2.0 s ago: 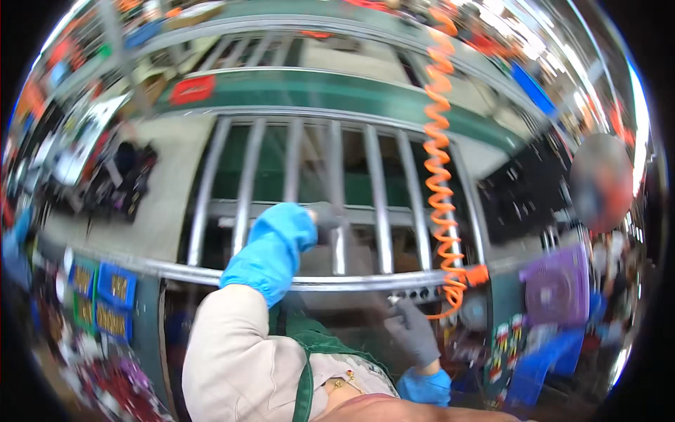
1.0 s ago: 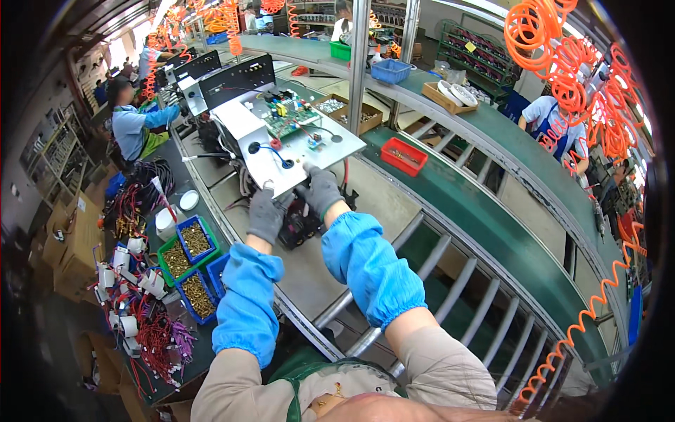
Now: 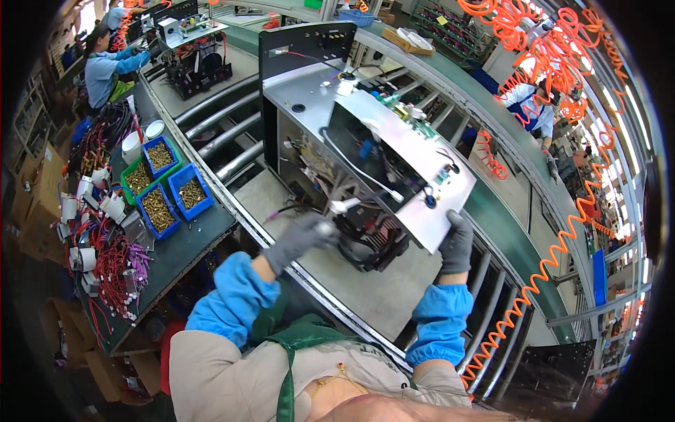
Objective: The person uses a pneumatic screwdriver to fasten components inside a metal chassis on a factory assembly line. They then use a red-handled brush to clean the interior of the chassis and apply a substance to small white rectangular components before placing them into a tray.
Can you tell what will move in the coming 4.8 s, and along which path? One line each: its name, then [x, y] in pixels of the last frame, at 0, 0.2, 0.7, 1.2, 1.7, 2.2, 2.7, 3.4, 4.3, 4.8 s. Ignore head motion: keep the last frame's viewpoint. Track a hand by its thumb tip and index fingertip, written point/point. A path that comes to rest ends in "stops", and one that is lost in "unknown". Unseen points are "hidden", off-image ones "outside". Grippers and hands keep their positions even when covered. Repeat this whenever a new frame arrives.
metal chassis with circuit boards and black panel: [359, 158] [369, 163] [388, 187] [382, 163] stops
flat grey pallet board: [353, 264] [342, 257] [306, 229] [333, 237] stops
red-handled brush: [137, 120] [137, 120] [137, 120] [137, 120] [136, 130] [135, 117] [139, 116] [138, 126] [166, 30] [487, 55]
left hand: [329, 229]/[332, 225] [267, 173]/[272, 173] [244, 200]/[250, 205] [161, 190]/[158, 189] [145, 147]/[140, 147] [147, 124]/[151, 128] [125, 173]/[128, 174] [129, 172]/[130, 170] [139, 141]/[141, 138] [243, 79]/[249, 73]
right hand: [451, 215]/[445, 198] [472, 238]/[467, 222] [412, 238]/[411, 239] [328, 267]/[331, 270] [274, 200]/[278, 205] [155, 114]/[150, 129] [142, 125]/[146, 129] [142, 131]/[143, 139] [164, 18]/[162, 30] [525, 35]/[505, 38]

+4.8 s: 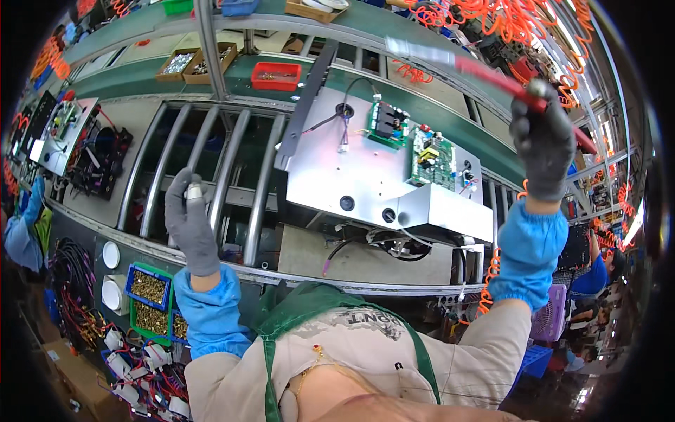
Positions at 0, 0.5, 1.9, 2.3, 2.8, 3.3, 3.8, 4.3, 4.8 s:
red-handled brush: [496, 80] [522, 122] [423, 104] [453, 117] [442, 114] [442, 119] [447, 124] [495, 126] [446, 134]
left hand: [194, 189]/[190, 173] [353, 116]/[373, 111] [310, 87]/[317, 86] [307, 82]/[314, 82] [301, 92]/[307, 90] [314, 64]/[319, 63] [314, 52]/[327, 61] [222, 148]/[231, 141] [247, 284]/[248, 280]
right hand: [559, 98]/[534, 89] [555, 136]/[535, 126] [418, 127]/[415, 137] [446, 129]/[443, 135] [433, 135]/[432, 144] [424, 134]/[425, 139] [428, 136]/[427, 140] [524, 133]/[515, 122] [429, 163]/[423, 151]

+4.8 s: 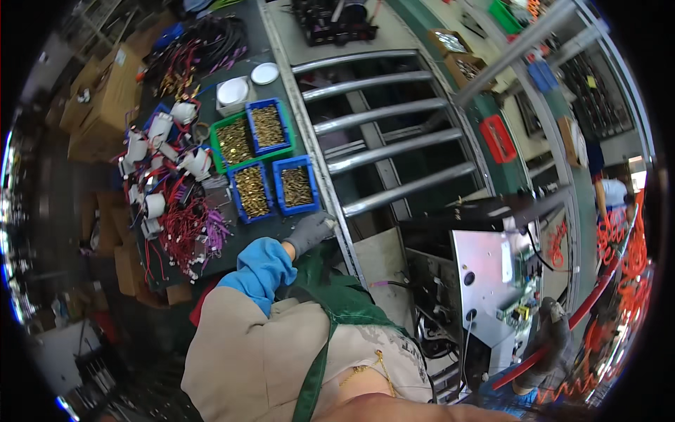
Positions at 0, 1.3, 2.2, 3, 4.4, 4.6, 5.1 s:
red-handled brush: [575, 316] [531, 303] [531, 266] [561, 283] [448, 118] [417, 125] [358, 146]
thin translucent insulating sheet: hidden [474, 312] [507, 255] [508, 262] hidden hidden hidden
left hand: [329, 222]/[331, 219] [467, 308]/[480, 294] [486, 237]/[498, 211] [486, 305]/[506, 279] [183, 174]/[183, 171] [179, 186]/[181, 183] [186, 195]/[183, 188]
right hand: [548, 319]/[557, 310] [477, 340]/[493, 331] [504, 277]/[524, 266] [539, 286]/[551, 281] [431, 173]/[429, 158] [401, 182]/[399, 166] [344, 182]/[342, 169]

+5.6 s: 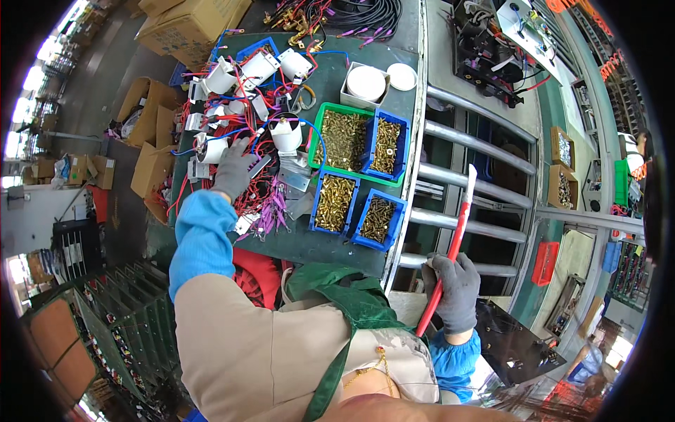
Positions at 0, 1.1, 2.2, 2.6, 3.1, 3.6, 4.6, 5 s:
red-handled brush: [454, 253] [470, 207] [442, 191] [418, 203] [430, 186] [408, 88] [396, 94] [401, 118]
white rectangular component with wires and capacitor: [258, 167] [262, 174] [321, 190] [320, 193] [318, 191] [301, 137] [274, 153] [278, 161]
left hand: [243, 161]/[247, 151] [249, 160]/[252, 144] [320, 206]/[326, 184] [322, 205]/[321, 189] [318, 206]/[319, 188] [300, 195]/[299, 177] [307, 194]/[309, 178] [312, 193]/[312, 179]
right hand: [430, 269]/[438, 264] [514, 226]/[492, 215] [418, 180]/[414, 188] [399, 191]/[396, 197] [450, 187]/[435, 180] [401, 81]/[398, 87] [418, 101]/[404, 96] [438, 103]/[416, 107]

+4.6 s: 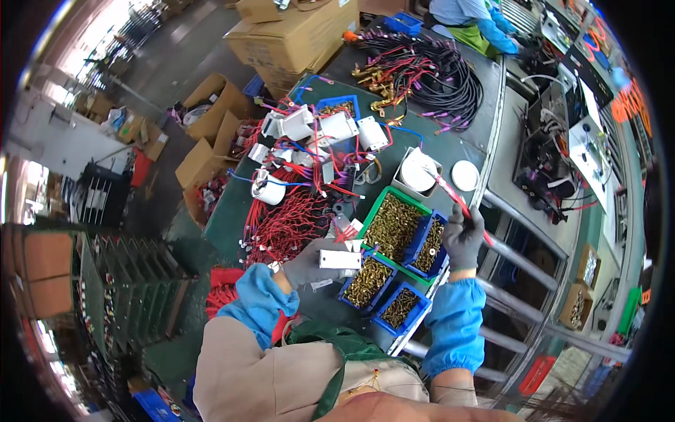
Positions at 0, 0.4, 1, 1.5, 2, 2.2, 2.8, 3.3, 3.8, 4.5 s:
red-handled brush: [456, 198] [452, 239] [428, 270] [421, 279] [431, 284] [443, 285] [438, 304] [435, 301] [486, 273] [442, 188]
right hand: [473, 211]/[462, 202] [491, 230]/[470, 229] [446, 247]/[438, 255] [415, 257]/[412, 265] [411, 264]/[411, 272] [422, 266]/[422, 273] [418, 284]/[414, 288] [422, 283]/[416, 286] [471, 263]/[472, 252] [431, 208]/[431, 206]

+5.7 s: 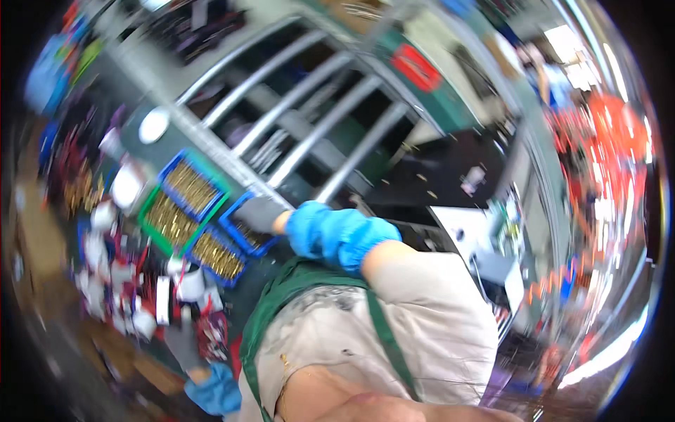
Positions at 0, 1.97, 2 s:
white rectangular component with wires and capacitor: [164, 300] [180, 269] [181, 271]
left hand: [186, 308]/[187, 317] [197, 272]/[189, 267] [194, 274]/[187, 268]

